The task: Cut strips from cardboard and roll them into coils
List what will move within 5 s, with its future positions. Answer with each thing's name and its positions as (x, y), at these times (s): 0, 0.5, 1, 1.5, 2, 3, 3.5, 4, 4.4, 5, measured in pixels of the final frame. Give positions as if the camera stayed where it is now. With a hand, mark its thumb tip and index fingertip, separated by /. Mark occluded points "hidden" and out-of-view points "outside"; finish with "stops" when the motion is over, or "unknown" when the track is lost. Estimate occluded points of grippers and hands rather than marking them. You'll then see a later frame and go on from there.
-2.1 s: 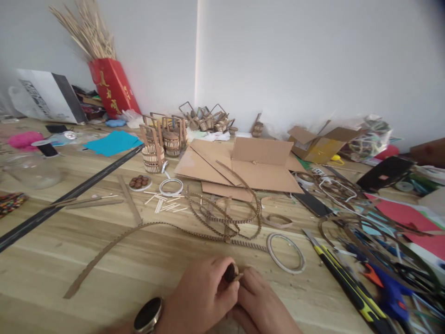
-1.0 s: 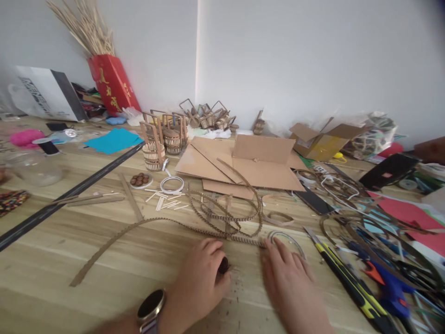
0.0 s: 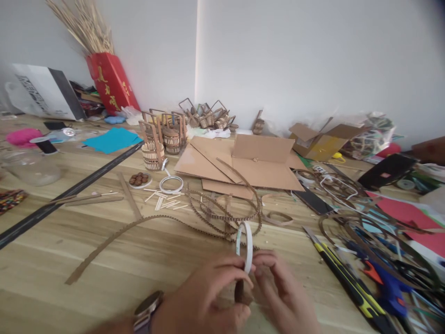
small corrugated cardboard coil: (241, 292) (245, 299) (236, 271) (248, 304) (245, 306) (242, 292) (249, 299) (258, 317) (250, 310) (244, 279)
white double-sided tape roll: (244, 248) (248, 250) (255, 249) (253, 270) (250, 264) (228, 254) (230, 261) (235, 268) (231, 266) (240, 276)
small piece of white tape: hidden hidden hidden hidden hidden hidden (248, 273) (269, 254) (270, 250) (270, 273)
left hand: (245, 308)/(255, 294) (251, 313)/(259, 285) (240, 282)/(247, 269) (259, 329)/(261, 310) (252, 333)/(258, 315) (244, 306)/(244, 285) (249, 308)/(248, 289) (261, 325)/(253, 300) (256, 333)/(249, 300) (255, 292)/(258, 277)
right hand: (257, 269)/(248, 271) (263, 268)/(254, 269) (273, 253)/(260, 252) (261, 273)/(253, 251) (264, 266)/(256, 254) (256, 271)/(246, 265) (253, 267)/(252, 276) (271, 253)/(270, 259) (270, 255)/(270, 253) (275, 275)/(268, 271)

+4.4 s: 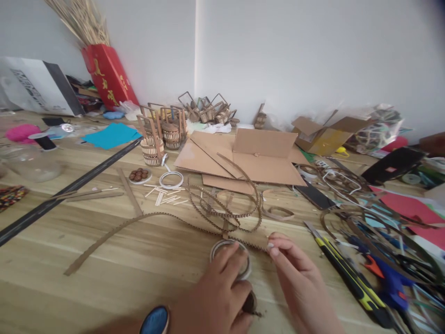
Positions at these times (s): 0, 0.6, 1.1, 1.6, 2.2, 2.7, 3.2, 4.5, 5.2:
small corrugated cardboard coil: (250, 302) (244, 273) (246, 277) (246, 278) (245, 278) (244, 282) (240, 278) stops
white double-sided tape roll: (231, 261) (241, 271) stops
small piece of white tape: (270, 245) (270, 268) (262, 273) (255, 274) (249, 272) (248, 272) hidden hidden hidden
left hand: (256, 326)/(249, 294) (255, 286)/(258, 271) (258, 294)/(259, 276) (256, 294)/(259, 274) (255, 293)/(256, 276) (251, 292)/(248, 287) (242, 288)/(248, 270) (240, 299)/(245, 256) (239, 271)/(240, 277)
right hand: (270, 250)/(270, 247) (275, 269)/(268, 266) (265, 273)/(260, 274) (257, 271)/(253, 274) (252, 270)/(250, 268) (250, 278)/(248, 244) (242, 276)/(240, 271) (247, 274)/(235, 266) (243, 273)/(237, 265)

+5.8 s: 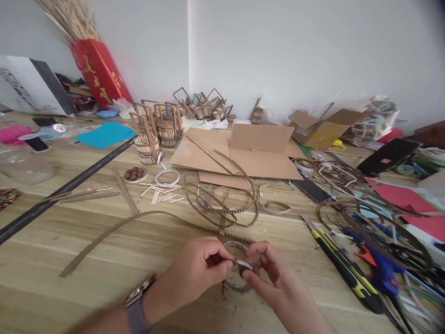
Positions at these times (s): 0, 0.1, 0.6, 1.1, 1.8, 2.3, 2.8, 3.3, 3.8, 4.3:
small corrugated cardboard coil: (243, 269) (245, 267) (243, 266) (238, 258) (239, 264) (236, 261) stops
left hand: (229, 262)/(233, 268) (231, 267)/(239, 265) (243, 269)/(235, 278) (244, 257)/(229, 261) (243, 261)/(229, 263) stops
right hand: (244, 271)/(247, 260) (244, 266)/(251, 260) (243, 263)/(245, 261) (244, 265)/(238, 256) (247, 258)/(248, 270) (243, 264)/(239, 263) (247, 263)/(242, 268) (249, 263)/(241, 267) (249, 260)/(245, 270) (247, 263)/(242, 265)

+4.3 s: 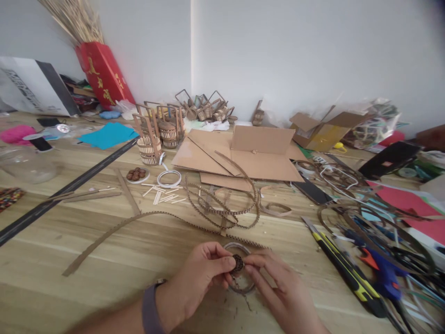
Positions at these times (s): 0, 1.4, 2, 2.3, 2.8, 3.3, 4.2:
right hand: (249, 265)/(244, 267) (246, 268)/(244, 274) (248, 269)/(246, 275) (245, 272)/(243, 280) (247, 257)/(246, 270) stops

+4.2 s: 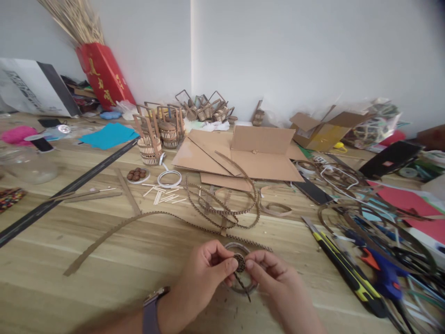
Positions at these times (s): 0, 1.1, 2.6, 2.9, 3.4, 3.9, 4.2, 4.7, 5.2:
right hand: (244, 259)/(244, 267) (244, 260)/(243, 267) (244, 260)/(242, 272) (244, 262)/(239, 267) (244, 262)/(241, 271) (245, 260)/(242, 274) (246, 263)/(241, 267) (248, 264)/(249, 277) (247, 265)/(248, 278)

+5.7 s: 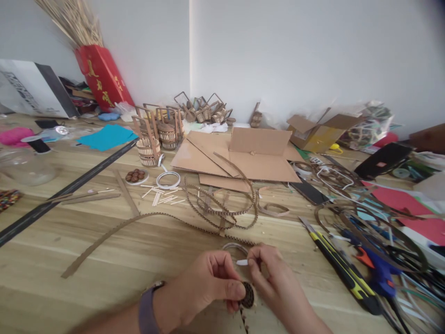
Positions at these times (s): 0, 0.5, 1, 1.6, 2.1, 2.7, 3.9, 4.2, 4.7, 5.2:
small corrugated cardboard coil: (246, 295) (233, 260) (230, 253) (228, 251) (233, 261) (236, 272) (237, 274) (235, 269) (228, 254) (224, 247)
small piece of white tape: (243, 263) (246, 251) (250, 251) (255, 250) (255, 250) (255, 250) hidden hidden hidden hidden
left hand: (251, 290)/(233, 281) (237, 256)/(222, 259) (235, 251)/(221, 253) (233, 248)/(221, 253) (239, 257)/(224, 258) (242, 267)/(227, 264) (249, 305)/(242, 272) (245, 288)/(242, 268) (235, 267)/(234, 248) (230, 258)/(227, 245)
right hand: (251, 260)/(250, 269) (259, 258)/(254, 264) (260, 257)/(247, 251) (236, 288)/(233, 294) (251, 267)/(248, 272) (244, 268)/(246, 271) (238, 281)/(249, 273) (239, 279)/(246, 275) (240, 257)/(235, 245) (246, 240)/(242, 235)

